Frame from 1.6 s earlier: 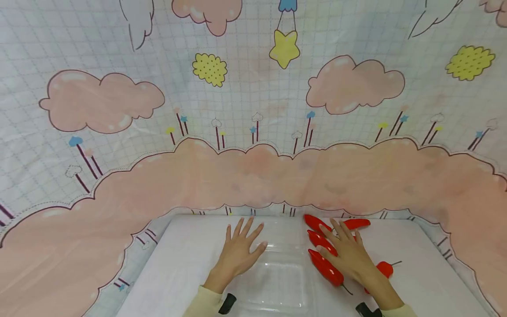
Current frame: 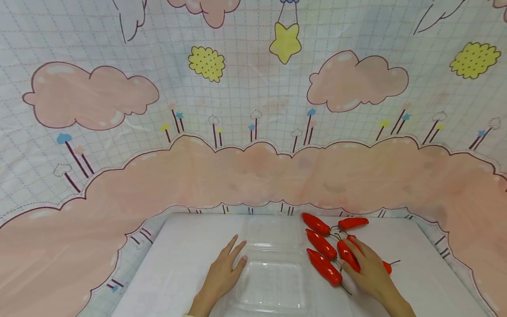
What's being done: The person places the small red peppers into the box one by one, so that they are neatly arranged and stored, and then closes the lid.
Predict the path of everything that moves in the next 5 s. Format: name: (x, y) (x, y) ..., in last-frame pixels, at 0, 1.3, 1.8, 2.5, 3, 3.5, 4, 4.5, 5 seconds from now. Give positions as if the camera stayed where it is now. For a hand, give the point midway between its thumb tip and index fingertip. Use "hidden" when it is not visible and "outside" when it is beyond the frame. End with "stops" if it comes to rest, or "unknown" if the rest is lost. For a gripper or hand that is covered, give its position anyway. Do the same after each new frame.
red pepper: (385, 269) (385, 269) (373, 276) (376, 272) (378, 267) (380, 267) (380, 260) (374, 253) (368, 252)
left hand: (241, 249) (236, 261) stops
right hand: (336, 251) (360, 261) (365, 266) (369, 270) (372, 270) (374, 267) (374, 259) (367, 250) (360, 248)

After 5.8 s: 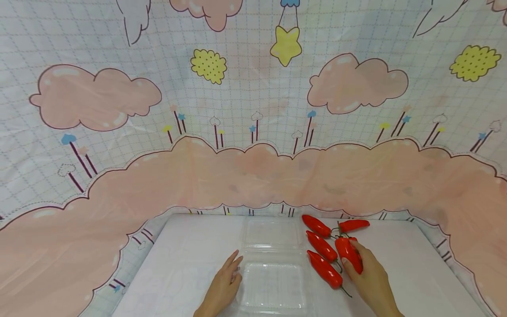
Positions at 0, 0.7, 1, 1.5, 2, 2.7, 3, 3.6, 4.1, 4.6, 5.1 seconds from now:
red pepper: (349, 254) (332, 259) (324, 262) (313, 265) (299, 269) (284, 274) (280, 277) (275, 284) (274, 292) (274, 298) (276, 294)
right hand: (341, 251) (323, 255) (316, 257) (304, 261) (287, 268) (272, 274) (270, 277) (265, 285) (264, 292) (264, 297) (263, 288)

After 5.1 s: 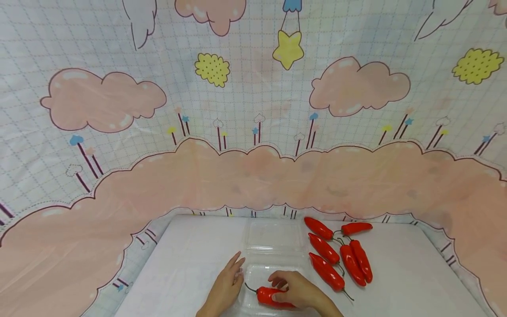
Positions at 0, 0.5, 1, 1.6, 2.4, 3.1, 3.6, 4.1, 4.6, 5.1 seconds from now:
right hand: (265, 290) (266, 281) (267, 275) (275, 270) (286, 267) (300, 262) (308, 257) (320, 251) (332, 248) (341, 247)

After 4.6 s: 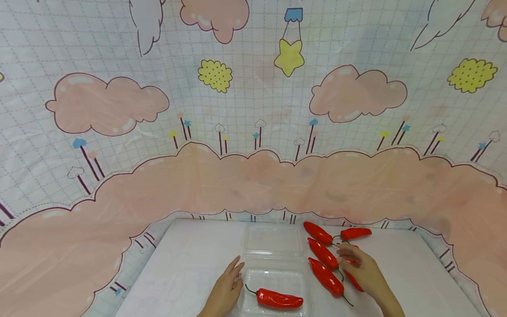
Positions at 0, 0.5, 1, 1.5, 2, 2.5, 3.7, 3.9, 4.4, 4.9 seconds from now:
red pepper: (360, 263) (360, 263) (360, 263) (360, 263) (360, 263) (360, 263) (362, 258) (363, 258) (369, 259) (370, 255)
right hand: (332, 253) (340, 252) (348, 252) (352, 252) (359, 256) (357, 257) (357, 261) (358, 260) (364, 262) (363, 254)

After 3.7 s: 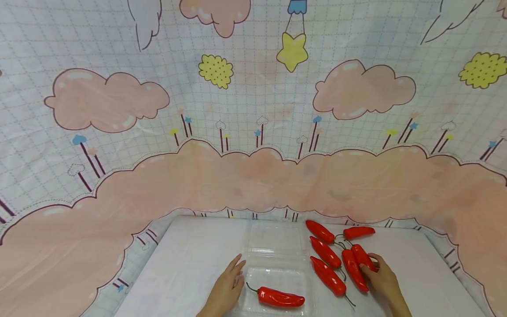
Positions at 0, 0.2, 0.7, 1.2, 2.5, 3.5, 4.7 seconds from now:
red pepper: (364, 261) (365, 260) (370, 260) (371, 256) (362, 251) (342, 253) (322, 259)
right hand: (360, 260) (361, 260) (367, 261) (366, 254) (357, 249) (338, 251) (318, 258)

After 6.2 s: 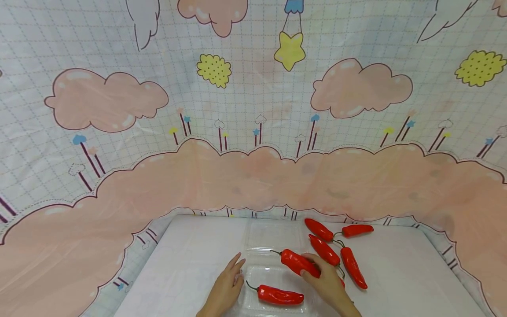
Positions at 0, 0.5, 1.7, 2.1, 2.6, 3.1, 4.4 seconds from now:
red pepper: (300, 264) (295, 268) (282, 272) (279, 275) (277, 279) (275, 283) (278, 285)
right hand: (295, 263) (289, 266) (276, 272) (273, 275) (270, 278) (269, 282) (270, 273)

